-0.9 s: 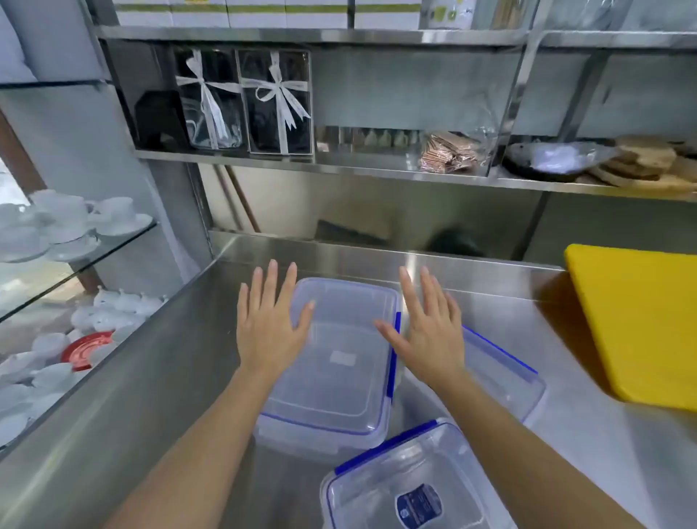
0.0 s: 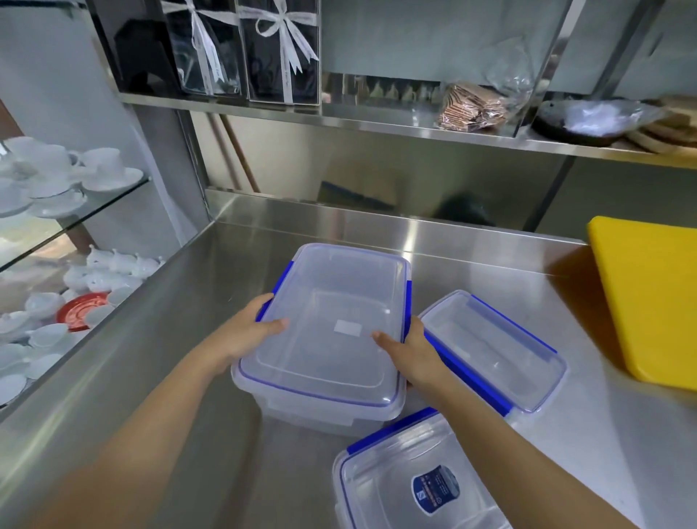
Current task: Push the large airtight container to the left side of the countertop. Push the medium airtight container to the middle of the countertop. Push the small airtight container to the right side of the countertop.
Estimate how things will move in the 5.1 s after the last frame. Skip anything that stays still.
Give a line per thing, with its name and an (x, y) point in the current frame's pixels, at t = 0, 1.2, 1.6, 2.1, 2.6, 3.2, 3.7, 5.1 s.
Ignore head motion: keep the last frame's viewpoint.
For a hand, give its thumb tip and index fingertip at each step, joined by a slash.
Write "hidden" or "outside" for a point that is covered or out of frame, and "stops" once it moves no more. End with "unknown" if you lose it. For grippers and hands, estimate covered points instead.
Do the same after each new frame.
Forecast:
large clear container with blue clips: (332, 330) (291, 261) (280, 258) stops
narrow clear container with blue clips: (490, 354) (490, 354) (490, 354) (479, 355) (454, 328) (399, 269) (401, 260) (397, 261)
clear container with blue label: (430, 489) (430, 489) (430, 489) (430, 489) (430, 489) (430, 489) (430, 489) (446, 430)
left hand: (288, 319)/(283, 302) (245, 247)/(239, 240) (409, 300)/(372, 250) (486, 353)/(444, 362) (451, 315)/(416, 302) (379, 275)/(362, 265) (401, 277)/(374, 254) (432, 405)/(427, 413)
right hand: (375, 331)/(395, 318) (322, 243)/(337, 249) (404, 272)/(422, 245) (491, 330)/(520, 313) (473, 321)/(494, 319) (418, 275)/(427, 274) (417, 259)/(442, 252) (486, 398)/(514, 389)

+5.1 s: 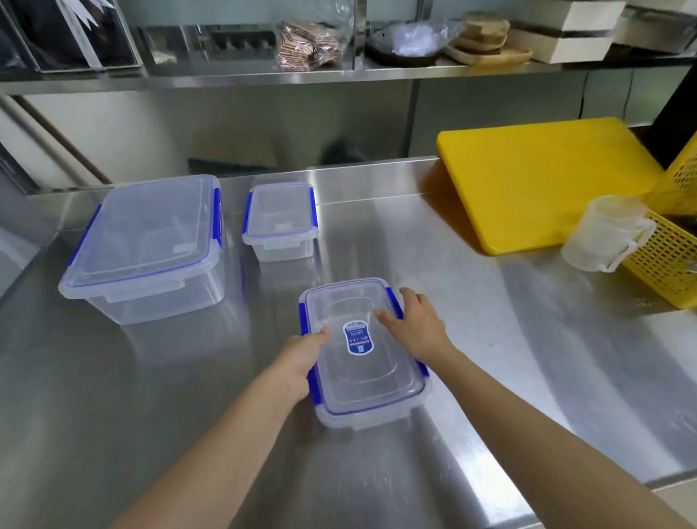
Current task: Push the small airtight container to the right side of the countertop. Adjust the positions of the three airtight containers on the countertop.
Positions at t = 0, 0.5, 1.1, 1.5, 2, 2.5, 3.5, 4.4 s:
large clear container with blue clips: (150, 242) (150, 242) (150, 242) (150, 242) (150, 242) (150, 242) (150, 242) (159, 258)
narrow clear container with blue clips: (280, 217) (280, 217) (280, 217) (280, 217) (280, 217) (280, 217) (312, 209) (309, 211)
clear container with blue label: (360, 349) (369, 321) (378, 231) (365, 209) (410, 206) (426, 199) (429, 205) (429, 205)
left hand: (334, 331)/(335, 340) (347, 322)/(330, 317) (375, 240)/(352, 223) (372, 218)/(345, 201) (419, 212)/(384, 199) (409, 194)/(384, 177) (313, 218)/(289, 208) (202, 232)/(183, 217)
right hand: (375, 307)/(399, 292) (392, 304)/(415, 297) (399, 221)/(416, 221) (387, 196)/(396, 194) (431, 201)/(439, 197) (446, 179)/(457, 179) (329, 214)/(333, 202) (194, 242)/(213, 229)

